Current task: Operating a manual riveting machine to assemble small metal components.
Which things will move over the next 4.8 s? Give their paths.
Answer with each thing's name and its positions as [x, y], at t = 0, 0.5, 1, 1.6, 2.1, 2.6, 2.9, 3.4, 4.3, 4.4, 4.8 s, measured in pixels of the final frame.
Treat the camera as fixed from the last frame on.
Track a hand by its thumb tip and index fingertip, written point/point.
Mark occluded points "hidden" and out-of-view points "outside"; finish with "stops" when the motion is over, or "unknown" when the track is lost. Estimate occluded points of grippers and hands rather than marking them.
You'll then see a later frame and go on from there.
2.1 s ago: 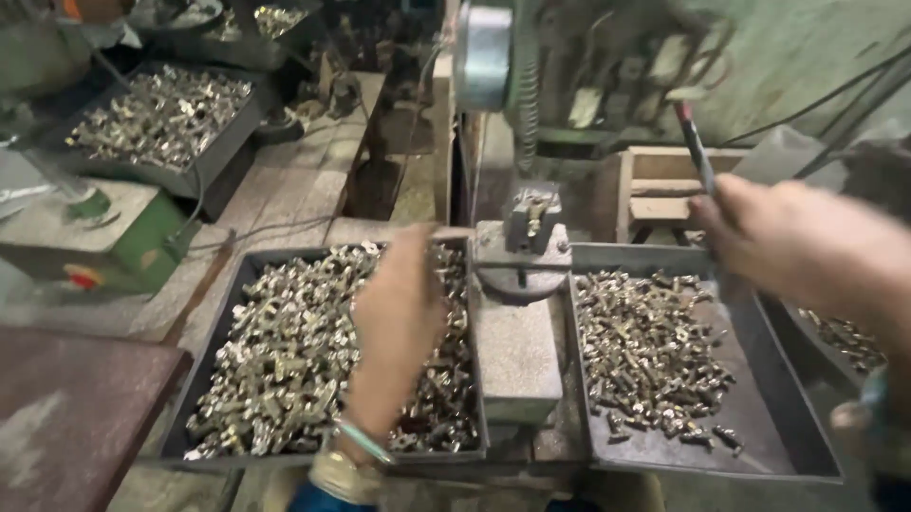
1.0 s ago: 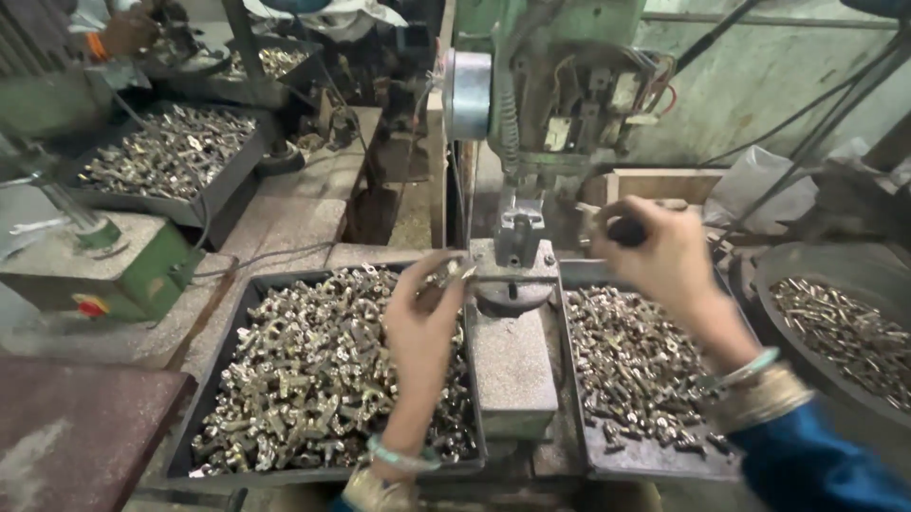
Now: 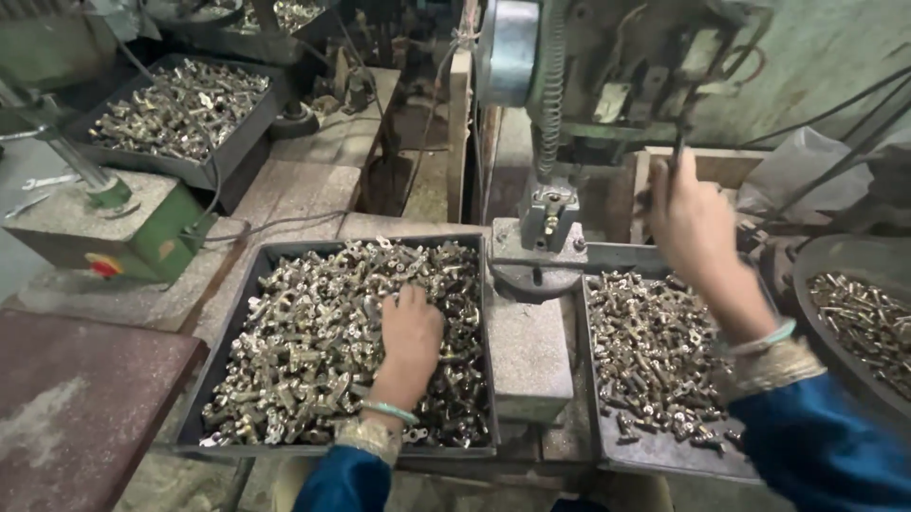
black machine lever with ball knob: [676, 164] outside outside [672, 160] outside [771, 15] [693, 172] outside stops
small brass component: hidden [507, 234] [553, 207] [553, 207] [578, 202] hidden hidden hidden hidden hidden hidden
small brass component: hidden hidden hidden hidden hidden hidden hidden [426, 289] [573, 209] [573, 209] [573, 185]
left hand: [424, 324]/[425, 317] [507, 263]/[510, 243] [487, 233]/[509, 209] [414, 306]/[416, 291] [538, 232]/[531, 209] [503, 234]/[495, 217] [417, 303]/[418, 300] [440, 304]/[434, 293] [583, 206]/[566, 196] [577, 212]/[568, 198] [574, 203]/[563, 197]
right hand: [653, 178]/[671, 176] [564, 224]/[570, 200] outside [647, 182]/[673, 172] [581, 213]/[588, 193] outside [681, 214]/[705, 221] [586, 217]/[591, 202] unknown

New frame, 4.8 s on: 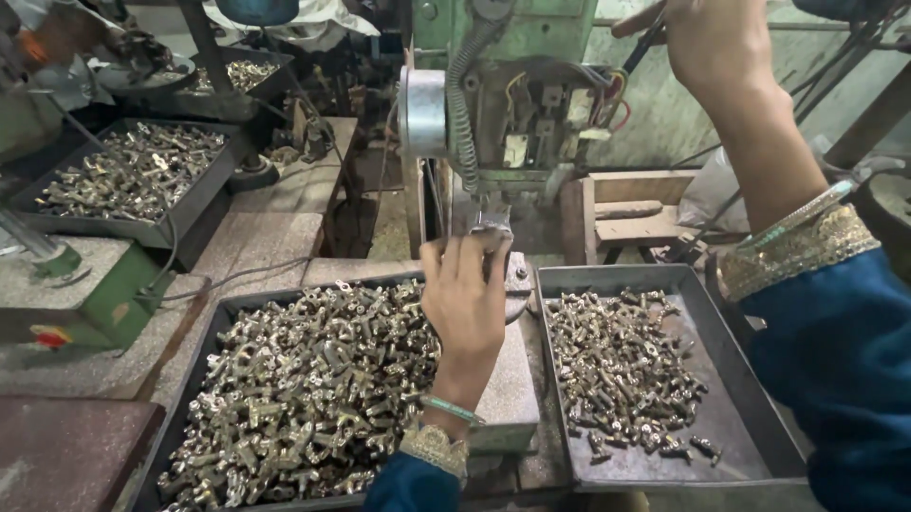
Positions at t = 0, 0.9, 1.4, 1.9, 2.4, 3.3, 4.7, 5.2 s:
black machine lever with ball knob: [649, 40] [647, 45] [636, 79] [597, 207] [639, 56] hidden [601, 192] [600, 188]
small brass component: [487, 233] [488, 237] [475, 258] [475, 258] [475, 258] hidden hidden hidden
left hand: [502, 246]/[491, 241] [513, 245]/[503, 249] [479, 319]/[463, 290] [361, 401]/[362, 381] [392, 363]/[401, 353] [426, 292]/[417, 272] [502, 221]/[415, 168] [536, 160]/[422, 95]
right hand: outside/[637, 16] outside [665, 30]/[664, 36] [591, 223]/[612, 211] [490, 272]/[496, 251] unknown

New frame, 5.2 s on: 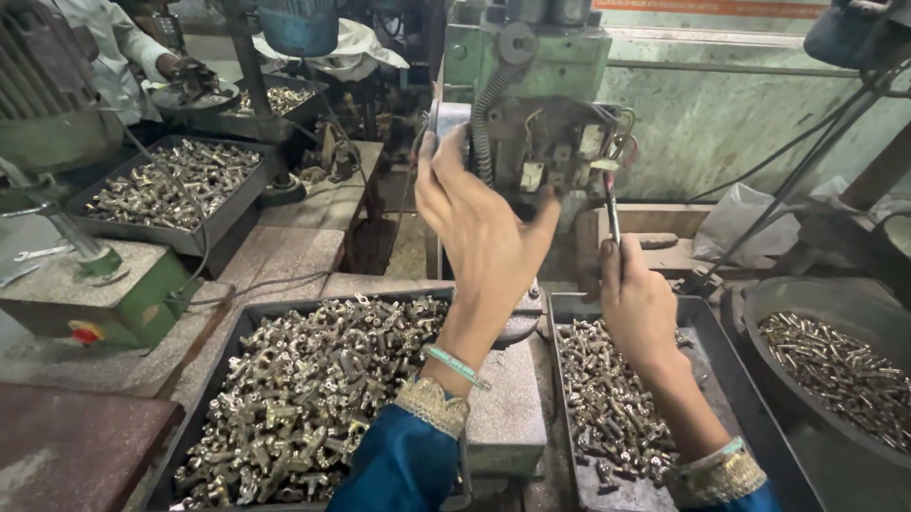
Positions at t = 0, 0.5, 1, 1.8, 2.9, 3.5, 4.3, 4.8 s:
black machine lever with ball knob: [613, 220] [650, 182] [658, 145] [673, 84] [654, 193] [682, 181] [682, 181] [633, 221]
left hand: [552, 193]/[450, 132] [459, 273]/[385, 237] [374, 389]/[370, 375] [404, 394]/[396, 382] [389, 356]/[385, 342] [430, 385]/[415, 368] [520, 287]/[502, 274] [397, 356]/[396, 347]
right hand: [608, 248]/[612, 254] [664, 192]/[676, 211] unknown

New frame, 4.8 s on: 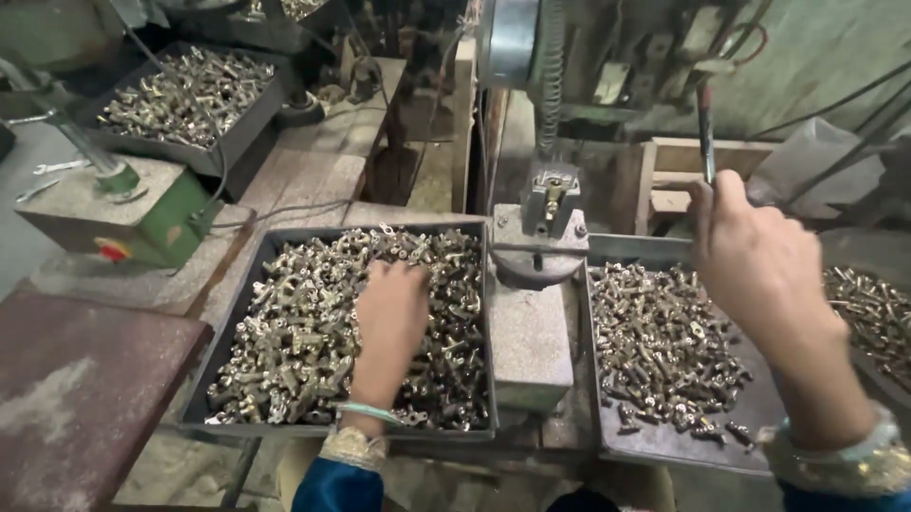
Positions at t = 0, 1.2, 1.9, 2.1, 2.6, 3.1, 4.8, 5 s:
black machine lever with ball knob: [707, 154] outside [686, 146] [753, 123] [753, 123] [779, 22] [788, 25] [712, 152]
small brass component: hidden [541, 190] [553, 204] [553, 204] [644, 195] hidden hidden hidden
small brass component: hidden hidden hidden hidden [531, 227] [550, 207] hidden hidden
left hand: [426, 286]/[425, 277] [550, 219]/[543, 200] [382, 292]/[369, 288] [383, 303]/[377, 277] [535, 238]/[527, 216] [459, 241]/[452, 225] [425, 246]/[417, 228] [358, 275]/[351, 267]
right hand: [703, 197]/[724, 210] [822, 10]/[781, 7] [669, 165]/[690, 165] [625, 202]/[629, 197] [647, 209]/[655, 194] [843, 84]/[853, 49] [801, 62]/[797, 59] [703, 184]/[731, 195]

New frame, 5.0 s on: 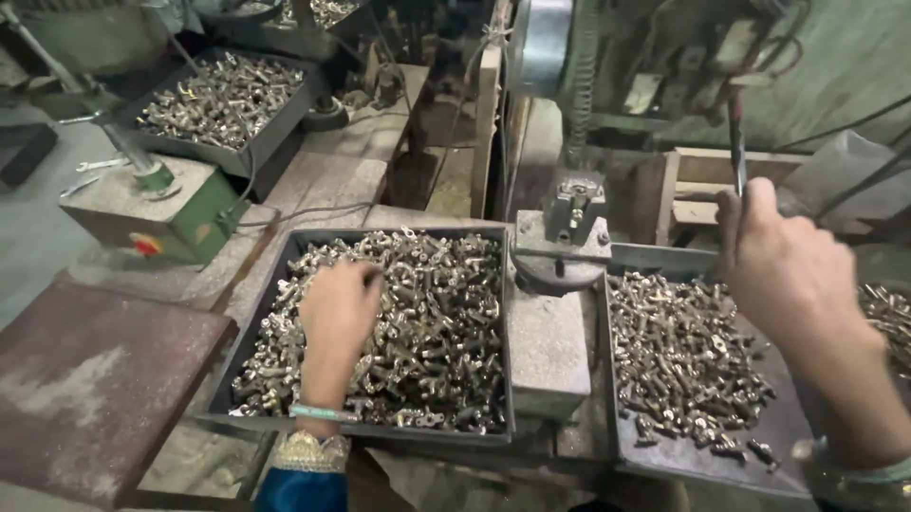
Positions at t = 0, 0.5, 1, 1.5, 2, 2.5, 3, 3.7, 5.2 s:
black machine lever with ball knob: [739, 168] [805, 135] [805, 135] [782, 156] [810, 58] [781, 136] [699, 184] outside outside
small brass component: [575, 212] [575, 212] [685, 218] hidden hidden hidden hidden hidden hidden
small brass component: hidden hidden [579, 202] [571, 216] [571, 216] [571, 216] [571, 216] [702, 218] hidden
left hand: [384, 272]/[378, 265] [399, 323]/[401, 306] [587, 229]/[579, 212] [409, 263]/[402, 252] [381, 320]/[373, 308] [378, 318]/[377, 300] [373, 320]/[375, 303] [575, 227]/[574, 210] [400, 331]/[382, 328]
right hand: [728, 199]/[756, 211] [642, 215]/[644, 203] [709, 183]/[714, 173] [790, 194]/[772, 190] [869, 103]/[839, 84] [826, 137]/[787, 139] [666, 196]/[667, 198] [729, 183]/[734, 168] [661, 208]/[661, 212]

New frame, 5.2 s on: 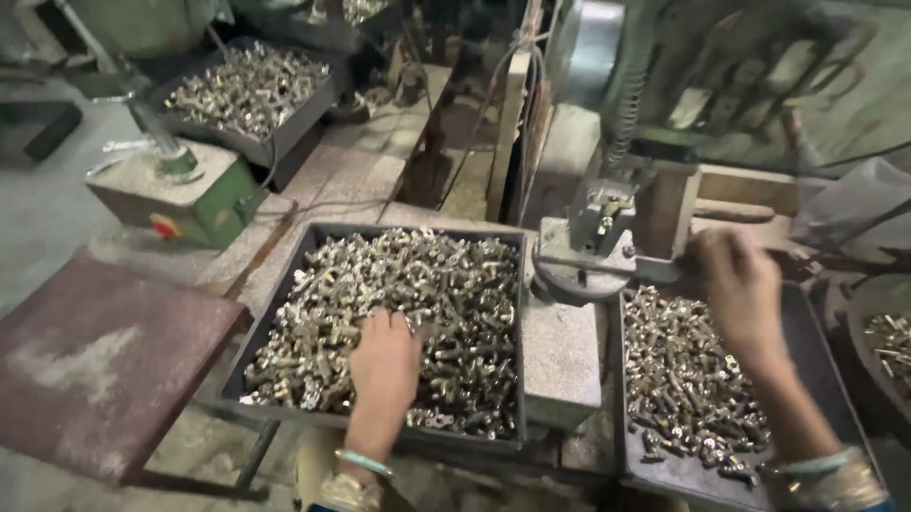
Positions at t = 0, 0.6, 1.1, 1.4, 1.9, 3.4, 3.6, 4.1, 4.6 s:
black machine lever with ball knob: [806, 154] [806, 154] [895, 49] [805, 209] [754, 197] [778, 208] [750, 199] outside [908, 61]
small brass component: [605, 218] [698, 225] hidden hidden hidden hidden hidden hidden hidden
small brass component: hidden [609, 246] [624, 229] [613, 243] [613, 243] hidden hidden hidden hidden
small brass component: hidden hidden hidden hidden hidden [614, 236] [614, 236] [643, 237] hidden
small brass component: hidden hidden hidden hidden hidden hidden hidden [550, 282] [624, 243]
left hand: [421, 335]/[403, 330] [587, 276]/[599, 250] [608, 265]/[626, 252] [486, 289]/[492, 271] [436, 344]/[433, 324] [408, 326]/[397, 318] [424, 338]/[417, 328] [566, 287]/[558, 259] [594, 278]/[589, 257]
right hand: [698, 234]/[697, 238] [700, 244]/[711, 223] outside [819, 208]/[847, 228] [730, 200]/[747, 199] [751, 232]/[776, 239] [723, 212]/[737, 216] [651, 248]/[662, 229] outside

